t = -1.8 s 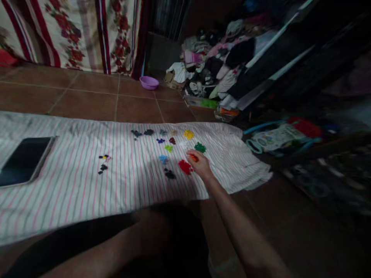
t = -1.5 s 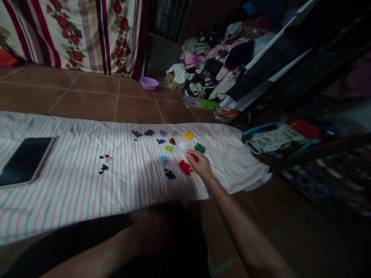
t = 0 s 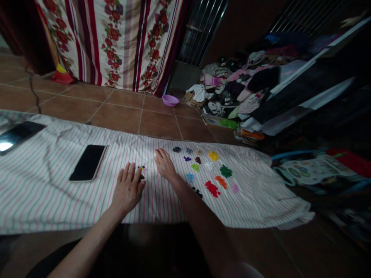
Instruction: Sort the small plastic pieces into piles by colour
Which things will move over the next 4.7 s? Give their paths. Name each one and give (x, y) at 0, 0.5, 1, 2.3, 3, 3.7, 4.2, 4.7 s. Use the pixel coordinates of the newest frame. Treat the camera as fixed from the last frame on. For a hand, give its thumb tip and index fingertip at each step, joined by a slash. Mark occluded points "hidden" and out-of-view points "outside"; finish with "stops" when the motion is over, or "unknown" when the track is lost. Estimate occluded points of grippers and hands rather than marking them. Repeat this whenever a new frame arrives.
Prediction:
small grey plastic piece: hidden hidden hidden (167, 156) (172, 161) (164, 159) (176, 158) (181, 152)
left hand: (141, 181)/(140, 169) (150, 175)/(146, 163) (153, 168)/(152, 158) (151, 172)/(154, 166) (154, 170)/(154, 165) (155, 172)/(155, 165) (157, 176)/(155, 165) (158, 179)/(155, 165)
right hand: (154, 157)/(153, 150) (154, 160)/(153, 151) (156, 160)/(154, 149) (170, 159)/(166, 157) (174, 165)/(169, 163) (166, 163)/(163, 161) (177, 159)/(174, 158) (184, 155)/(179, 153)

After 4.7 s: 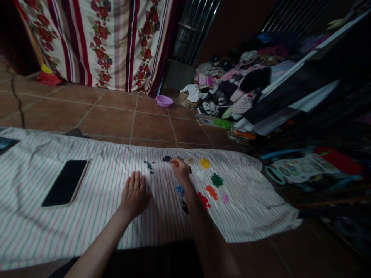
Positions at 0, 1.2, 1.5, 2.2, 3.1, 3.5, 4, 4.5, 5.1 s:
small grey plastic piece: hidden hidden (151, 171) (154, 173) (163, 168) (167, 163) (169, 160) hidden hidden
left hand: (146, 192)/(144, 177) (117, 194)/(120, 181) stops
right hand: (174, 164)/(170, 162) (161, 178)/(155, 174) (153, 174)/(151, 171) (156, 178)/(153, 175) (163, 171)/(162, 168) (169, 167)/(167, 164) (170, 162)/(167, 162) (162, 164)/(157, 162) (155, 165)/(151, 164)

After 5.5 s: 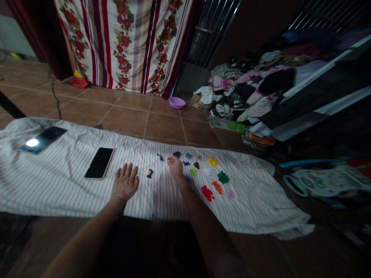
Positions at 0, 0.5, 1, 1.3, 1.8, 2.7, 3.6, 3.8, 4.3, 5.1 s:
small grey plastic piece: (168, 159) (172, 160) (181, 157) (182, 156) (179, 155) hidden hidden hidden hidden hidden
small grey plastic piece: hidden hidden hidden hidden hidden (162, 160) (160, 161) (161, 162) (168, 160) (182, 154)
right hand: (169, 161)/(166, 159) (173, 161)/(172, 159) (183, 159)/(180, 156) (185, 158)/(182, 155) (181, 157)/(177, 155) (165, 162)/(162, 159) (163, 164)/(159, 162) (163, 164)/(160, 163) (169, 161)/(168, 160) (183, 155)/(180, 154)

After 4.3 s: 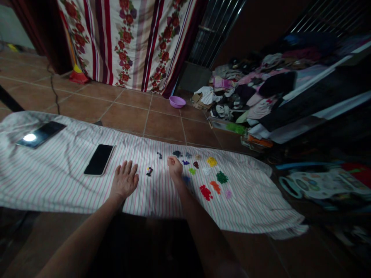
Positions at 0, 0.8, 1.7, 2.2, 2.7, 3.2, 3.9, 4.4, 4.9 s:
small grey plastic piece: (168, 158) (182, 153) (179, 153) hidden hidden hidden hidden hidden hidden
small grey plastic piece: hidden hidden hidden hidden (160, 157) (159, 157) (166, 158) (177, 153) (178, 153)
right hand: (169, 159)/(167, 159) (183, 155)/(180, 153) (181, 157)/(178, 153) (174, 159)/(169, 156) (161, 161)/(158, 158) (160, 160)/(159, 160) (168, 159)/(165, 157) (179, 155)/(176, 153) (180, 155)/(177, 153)

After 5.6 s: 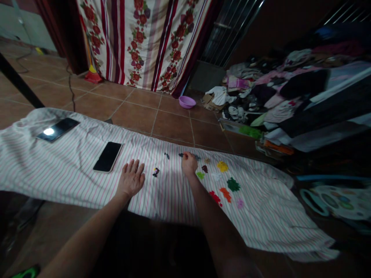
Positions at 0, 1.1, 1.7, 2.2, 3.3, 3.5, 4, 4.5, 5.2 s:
small grey plastic piece: hidden (164, 158) (166, 156) hidden (185, 152) (186, 152) hidden hidden hidden
right hand: (185, 156)/(182, 154) (164, 159)/(162, 158) (166, 157)/(165, 156) unknown

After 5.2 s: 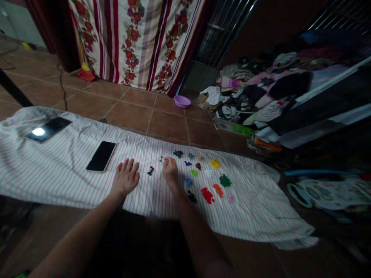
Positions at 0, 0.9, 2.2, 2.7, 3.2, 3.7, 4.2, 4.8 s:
small grey plastic piece: (165, 159) (179, 152) hidden hidden hidden hidden hidden hidden
small dark grey plastic piece: hidden hidden (161, 160) (158, 161) (162, 162) (167, 163) (177, 159) (176, 157)
right hand: (166, 162)/(164, 159) (180, 153)/(178, 151) (163, 163)/(159, 158) (161, 165)/(157, 160) (163, 164)/(162, 160) (169, 163)/(166, 162) (176, 160)/(176, 157) (178, 160)/(177, 156)

